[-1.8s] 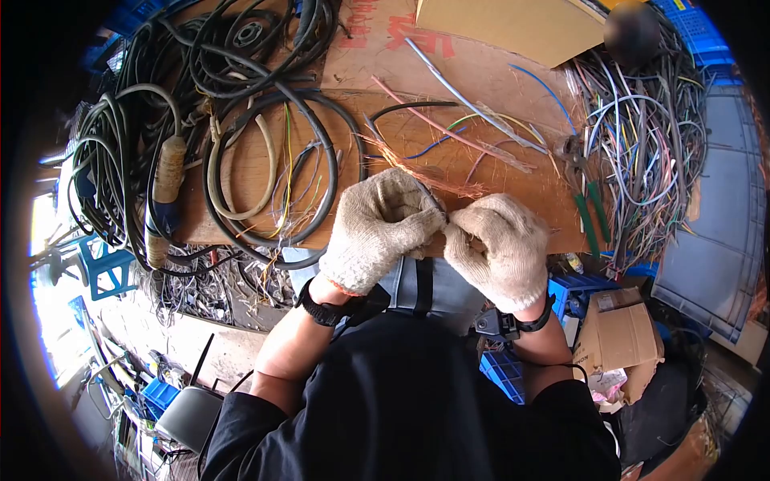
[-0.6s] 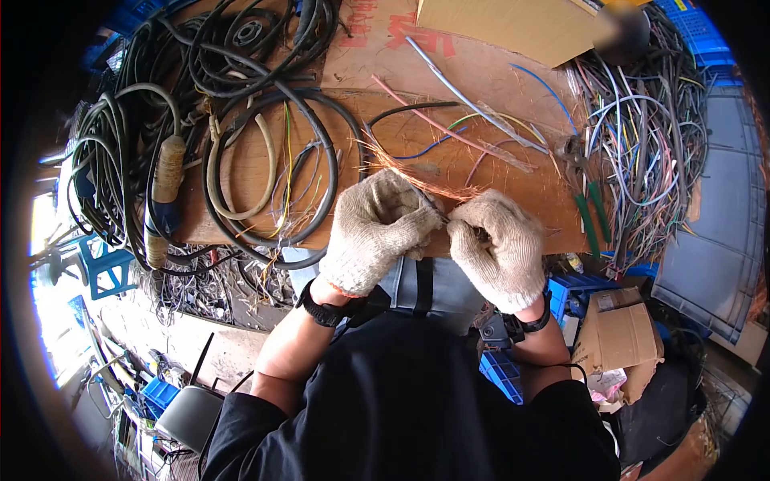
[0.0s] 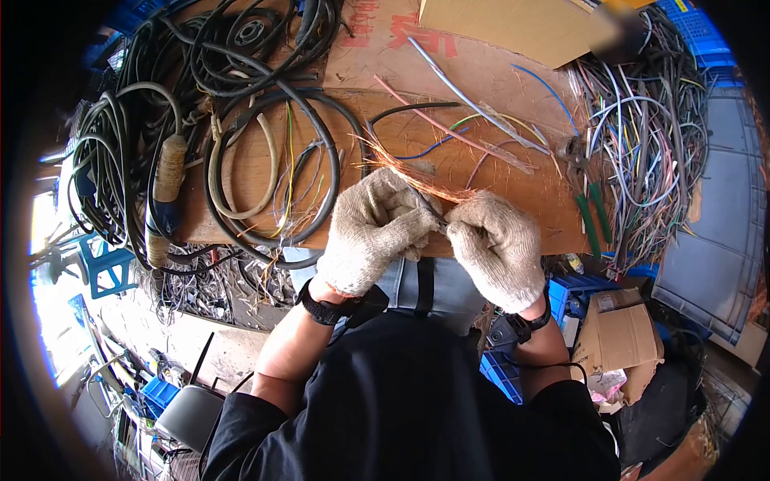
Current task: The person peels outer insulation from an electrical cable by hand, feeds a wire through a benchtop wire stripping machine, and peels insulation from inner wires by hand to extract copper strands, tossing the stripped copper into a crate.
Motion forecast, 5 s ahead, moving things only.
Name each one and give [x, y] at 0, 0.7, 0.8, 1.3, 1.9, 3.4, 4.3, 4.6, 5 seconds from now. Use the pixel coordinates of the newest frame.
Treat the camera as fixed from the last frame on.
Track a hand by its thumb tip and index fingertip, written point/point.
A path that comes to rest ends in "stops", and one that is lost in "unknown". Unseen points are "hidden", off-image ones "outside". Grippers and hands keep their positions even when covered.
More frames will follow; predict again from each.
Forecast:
bundle of copper strands: [419, 182] [417, 175] [412, 174] [408, 174] [408, 180] [407, 184] [399, 181] stops
left hand: [429, 213]/[424, 205] [419, 197]/[420, 160] [414, 199]/[416, 160] [414, 195]/[423, 164] [427, 200]/[424, 167] [443, 213]/[439, 196] [447, 214]/[444, 207] [437, 209]/[433, 185] [446, 212]/[436, 182]
right hand: [453, 230]/[450, 223] [589, 206]/[509, 172] [577, 207]/[504, 174] [473, 213]/[476, 200] [520, 200]/[506, 185] [473, 231]/[456, 225] [473, 230]/[459, 223] [476, 228]/[461, 222] [480, 226]/[463, 222]

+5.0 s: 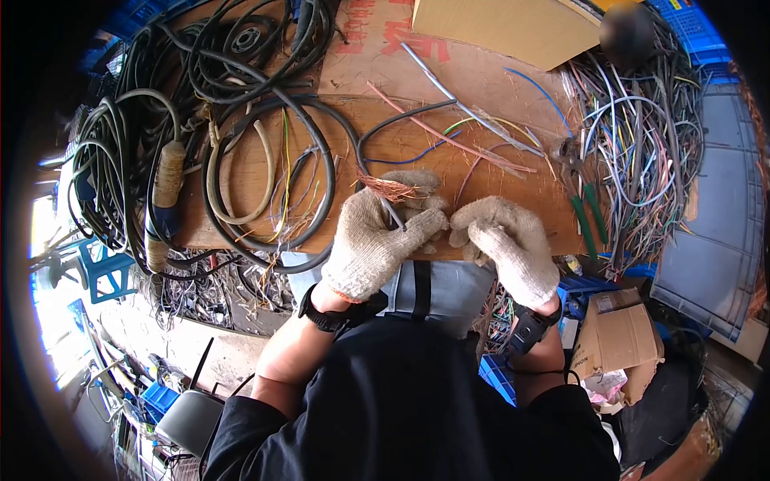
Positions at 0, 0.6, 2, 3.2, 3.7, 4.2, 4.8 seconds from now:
left hand: [439, 215]/[429, 186] [433, 218]/[429, 190] [433, 210]/[424, 193] [450, 217]/[432, 211] [444, 225]/[430, 179] [435, 244]/[432, 163] [434, 240]/[427, 177]
right hand: [473, 229]/[456, 225] [468, 228]/[451, 224] [499, 210]/[482, 201] [568, 242]/[490, 144] [487, 200]/[483, 176] [432, 215]/[436, 198] [471, 208]/[478, 199]

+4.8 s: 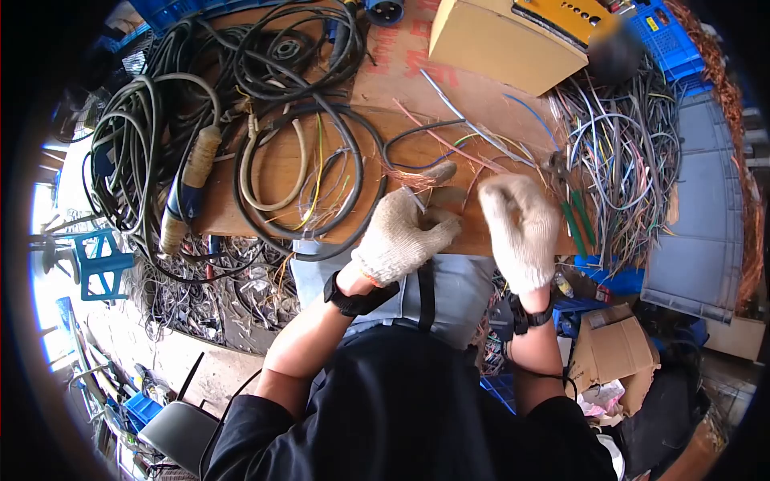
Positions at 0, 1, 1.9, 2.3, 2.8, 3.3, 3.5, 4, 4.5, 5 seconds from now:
short black insulated wire: [386, 150] [402, 140] [404, 145] [404, 147] [436, 160] [403, 151] [405, 155] [405, 156] [402, 157] [416, 161]
bundle of copper strands: [411, 179] [442, 178] [438, 186] [436, 180] [443, 170] [432, 181] [430, 181] [442, 188] [436, 186] [438, 178]
left hand: [450, 225]/[443, 175] [447, 192]/[453, 191] [451, 204]/[451, 201] [457, 203]/[452, 207] [451, 205]/[453, 204] [448, 195]/[452, 193] [449, 196]/[450, 199] [447, 200]/[450, 203] [456, 209]/[456, 201] [455, 209]/[450, 212]
right hand: [482, 194]/[487, 189] [475, 204]/[469, 203] [455, 209]/[469, 164] [468, 197]/[468, 187] [477, 196]/[474, 192] [466, 210]/[465, 199] [492, 194]/[499, 163] [465, 223]/[459, 184] [471, 204]/[466, 200] [482, 196]/[479, 192]

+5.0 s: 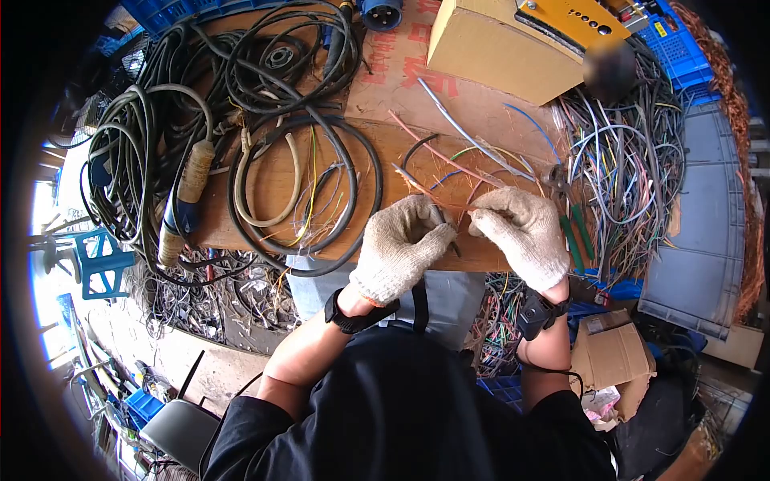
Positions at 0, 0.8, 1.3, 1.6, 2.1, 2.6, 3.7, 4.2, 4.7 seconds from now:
short black insulated wire: [410, 180] [417, 181] [400, 179] [405, 179] [421, 182] [450, 194] [473, 207] [448, 206] [454, 199]
bundle of copper strands: [433, 198] [435, 196] [426, 199] [427, 200] [435, 202] [449, 185] [471, 183] [451, 203] [467, 196]
left hand: [450, 231]/[444, 232] [444, 222]/[442, 221] [443, 218]/[441, 217] [449, 219]/[443, 223] [451, 241]/[450, 203] [450, 231]/[437, 194] [441, 216]/[443, 194] [450, 221]/[449, 221] [444, 226]/[444, 227]
right hand: [478, 218]/[474, 213] [468, 223]/[467, 218] [465, 245]/[470, 197] [442, 229]/[462, 176] [438, 222]/[445, 193] [451, 208]/[456, 200] [483, 203]/[489, 199] [463, 221]/[472, 215] [490, 211]/[494, 204]

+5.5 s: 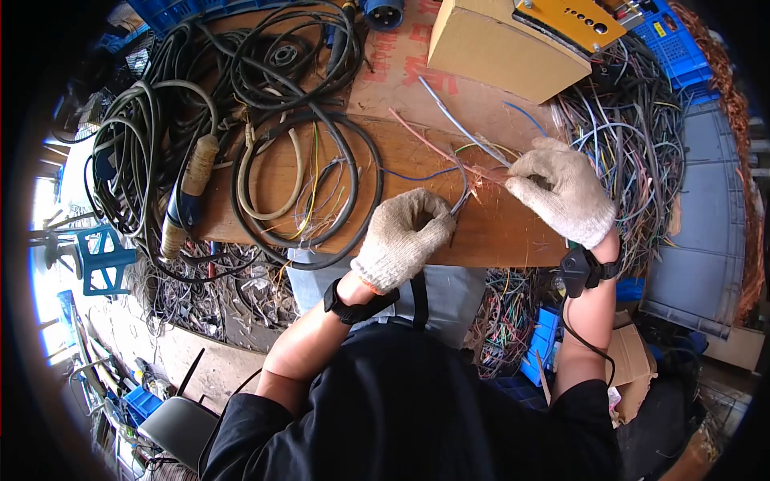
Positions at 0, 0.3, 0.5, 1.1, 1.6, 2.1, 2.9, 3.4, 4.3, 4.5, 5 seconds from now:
bundle of copper strands: [487, 182] [493, 177] [501, 164] [512, 160] [522, 155] [556, 142] [616, 120] [660, 143] hidden hidden hidden
right hand: [513, 184]/[518, 176] [520, 181]/[525, 173] [529, 175]/[532, 170] [541, 159]/[540, 155] [558, 144]/[559, 144] [584, 139]/[584, 139] [621, 134]/[618, 136] [663, 161]/[659, 160] unknown

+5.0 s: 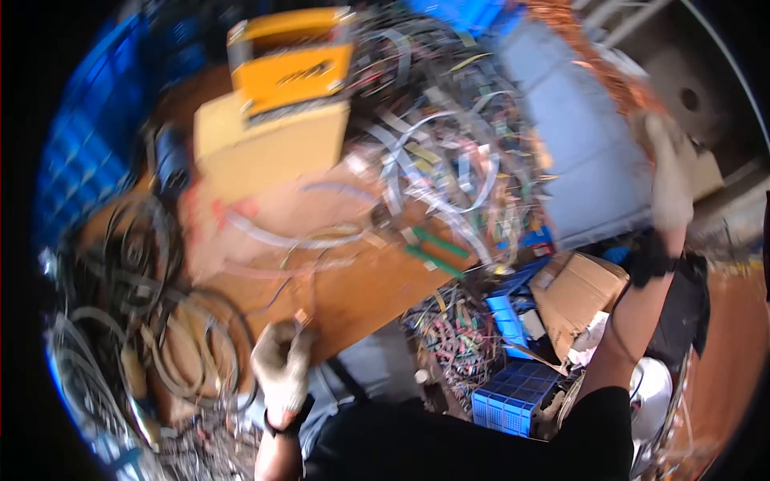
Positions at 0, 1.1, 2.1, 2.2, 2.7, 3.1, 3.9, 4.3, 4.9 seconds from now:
short black insulated wire: [308, 307] [299, 306] [302, 305] [303, 304] [306, 298] [328, 285] [324, 298] [319, 306] [295, 318]
left hand: [304, 335]/[303, 341] [306, 334]/[304, 335] [307, 335]/[305, 337] [307, 334]/[305, 337] [304, 335]/[306, 334] [243, 344]/[259, 318] [256, 339]/[257, 326] [279, 338]/[282, 330] [296, 322]/[301, 324]
right hand: [649, 120]/[639, 117] [302, 319]/[308, 313] [302, 315]/[308, 281] [299, 312]/[307, 272] [305, 287]/[304, 287] [327, 258]/[326, 257] [327, 284]/[322, 278] [321, 289]/[317, 286] [302, 313]/[298, 311]

